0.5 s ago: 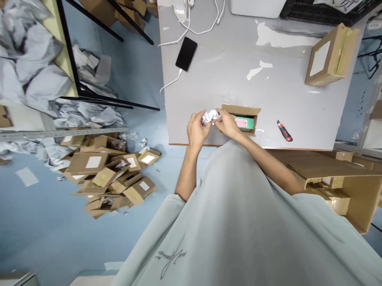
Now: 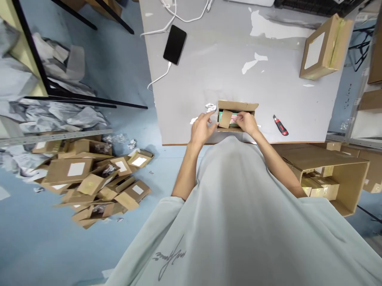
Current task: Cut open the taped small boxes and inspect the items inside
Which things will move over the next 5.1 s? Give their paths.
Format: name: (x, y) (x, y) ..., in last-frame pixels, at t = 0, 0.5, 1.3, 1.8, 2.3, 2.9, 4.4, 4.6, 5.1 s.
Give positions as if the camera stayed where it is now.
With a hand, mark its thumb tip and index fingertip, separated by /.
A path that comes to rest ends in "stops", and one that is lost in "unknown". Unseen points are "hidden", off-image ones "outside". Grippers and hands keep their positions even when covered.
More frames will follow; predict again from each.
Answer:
open small cardboard box: (236, 118) (235, 118) (238, 125) stops
green and pink product box: (233, 119) (233, 119) (237, 119) (236, 120) (236, 122) (243, 115) (259, 89) (243, 92) (254, 101)
small cardboard scrap: (225, 119) (225, 115) (206, 121) stops
left hand: (215, 124)/(213, 112) (227, 125)/(225, 120) (226, 124)/(230, 118) (222, 122)/(226, 116) (220, 128)/(226, 115) (222, 124)/(230, 106) (244, 118)/(233, 106) (234, 120)/(228, 108) (237, 125)/(231, 113)
right hand: (234, 119)/(233, 117) (229, 119)/(227, 120) (246, 125)/(242, 120) (248, 121)/(243, 118) (249, 126)/(244, 122) (258, 123)/(257, 116) (288, 51)/(284, 46) (273, 63)/(270, 57) (281, 74)/(281, 66)

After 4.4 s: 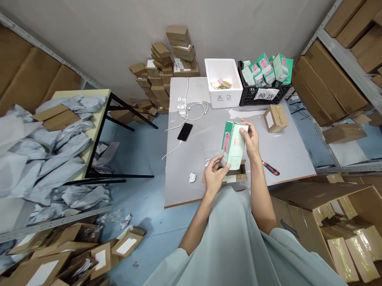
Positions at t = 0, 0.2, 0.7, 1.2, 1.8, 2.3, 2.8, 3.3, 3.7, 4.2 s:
green and pink product box: (233, 145) (226, 149) (234, 151) (243, 146) (253, 140) (258, 137) (249, 136) (256, 138) (247, 137) (245, 139)
left hand: (230, 164)/(223, 158) (225, 167)/(220, 160) (226, 170)/(223, 163) (249, 167)/(231, 159) (259, 161)/(242, 156) (256, 158)/(244, 155) unknown
right hand: (241, 128)/(240, 125) (236, 133)/(236, 130) (244, 136)/(245, 131) (251, 130)/(254, 127) (264, 121)/(261, 117) (267, 119)/(262, 116) (258, 121)/(258, 110) (267, 120)/(257, 116) (261, 120)/(255, 111) (255, 123)/(252, 115)

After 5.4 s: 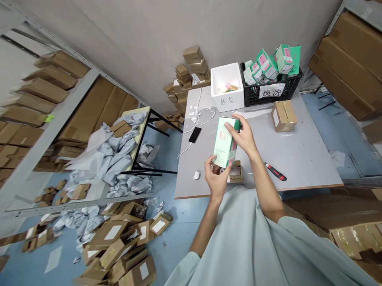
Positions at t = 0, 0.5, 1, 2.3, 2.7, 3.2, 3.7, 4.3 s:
green and pink product box: (226, 142) (224, 138) (226, 173) (246, 146) (255, 127) (263, 88) (274, 45) (276, 49)
left hand: (232, 162)/(216, 156) (210, 150)/(223, 152) (212, 152)/(222, 155) (234, 150)/(234, 155) (250, 131)/(246, 128) (261, 95)/(254, 93) (277, 60)/(275, 54) (244, 127)/(242, 125)
right hand: (226, 124)/(230, 116) (222, 139)/(227, 123) (228, 191)/(224, 194) (252, 138)/(251, 137) (256, 121)/(255, 123) (268, 101)/(266, 101) (281, 52)/(281, 57) (253, 120)/(251, 123)

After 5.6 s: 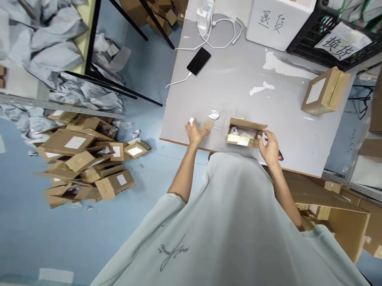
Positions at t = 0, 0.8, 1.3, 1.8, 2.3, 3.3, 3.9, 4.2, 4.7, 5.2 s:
open small cardboard box: (245, 134) (248, 138) (242, 137) (245, 136) (246, 135) (164, 144) (36, 177) outside outside outside
crumpled white paper wad: (214, 115) (213, 111) (249, 133) (252, 139) (252, 139) hidden hidden hidden hidden hidden
small cardboard scrap: (208, 126) (199, 126) (234, 132) hidden hidden hidden hidden hidden hidden hidden
left hand: (209, 129)/(198, 119) (201, 131)/(200, 128) (233, 133)/(235, 127) (238, 137)/(247, 130) (220, 128)/(222, 127) (137, 154)/(154, 147) (15, 208)/(42, 192) outside/(1, 213) outside outside
right hand: (258, 136)/(259, 129) (212, 119)/(208, 116) (244, 139)/(245, 130) (254, 142)/(255, 132) (262, 139)/(258, 137) (166, 132)/(170, 135) (23, 154)/(55, 155) outside outside outside

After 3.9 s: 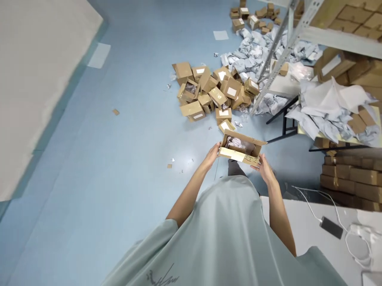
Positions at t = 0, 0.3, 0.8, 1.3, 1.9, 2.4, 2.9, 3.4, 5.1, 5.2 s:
open small cardboard box: (241, 149) (222, 115) (205, 82) (178, 45) (184, 93) (184, 93) hidden hidden hidden hidden
left hand: (220, 141)/(224, 141) (201, 114)/(207, 116) (186, 85)/(193, 88) (161, 46)/(168, 52) (172, 51)/(173, 56) (212, 130)/(211, 132) (210, 260)/(212, 243) outside outside outside
right hand: (262, 152)/(253, 151) (242, 111)/(235, 115) (222, 77)/(219, 84) (194, 39)/(194, 53) (180, 31)/(181, 46) (207, 137)/(210, 138) outside/(213, 253) outside outside outside

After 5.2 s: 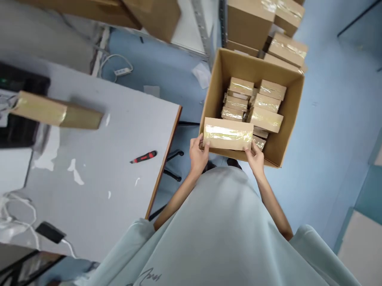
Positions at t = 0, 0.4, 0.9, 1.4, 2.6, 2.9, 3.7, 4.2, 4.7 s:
taped small cardboard box: (228, 134) (127, 162) (112, 199) stops
taped small cardboard box: (266, 120) (266, 120) (266, 120) (266, 120) (240, 118) (140, 150) (33, 208) (77, 193) (77, 193)
left hand: (208, 141)/(204, 134) (103, 197)/(104, 189) (107, 218)/(101, 218) (171, 157)/(171, 149) (226, 124)/(219, 116) (121, 184)/(115, 177) (29, 242)/(18, 245) (89, 200)/(78, 193) (213, 146)/(216, 142)
right hand: (244, 146)/(249, 139) (140, 165)/(150, 141) (114, 200)/(112, 189) (186, 146)/(189, 141) (255, 132)/(255, 131) (170, 153)/(175, 138) (25, 218)/(40, 196) (119, 184)/(120, 175) (244, 136)/(246, 132)

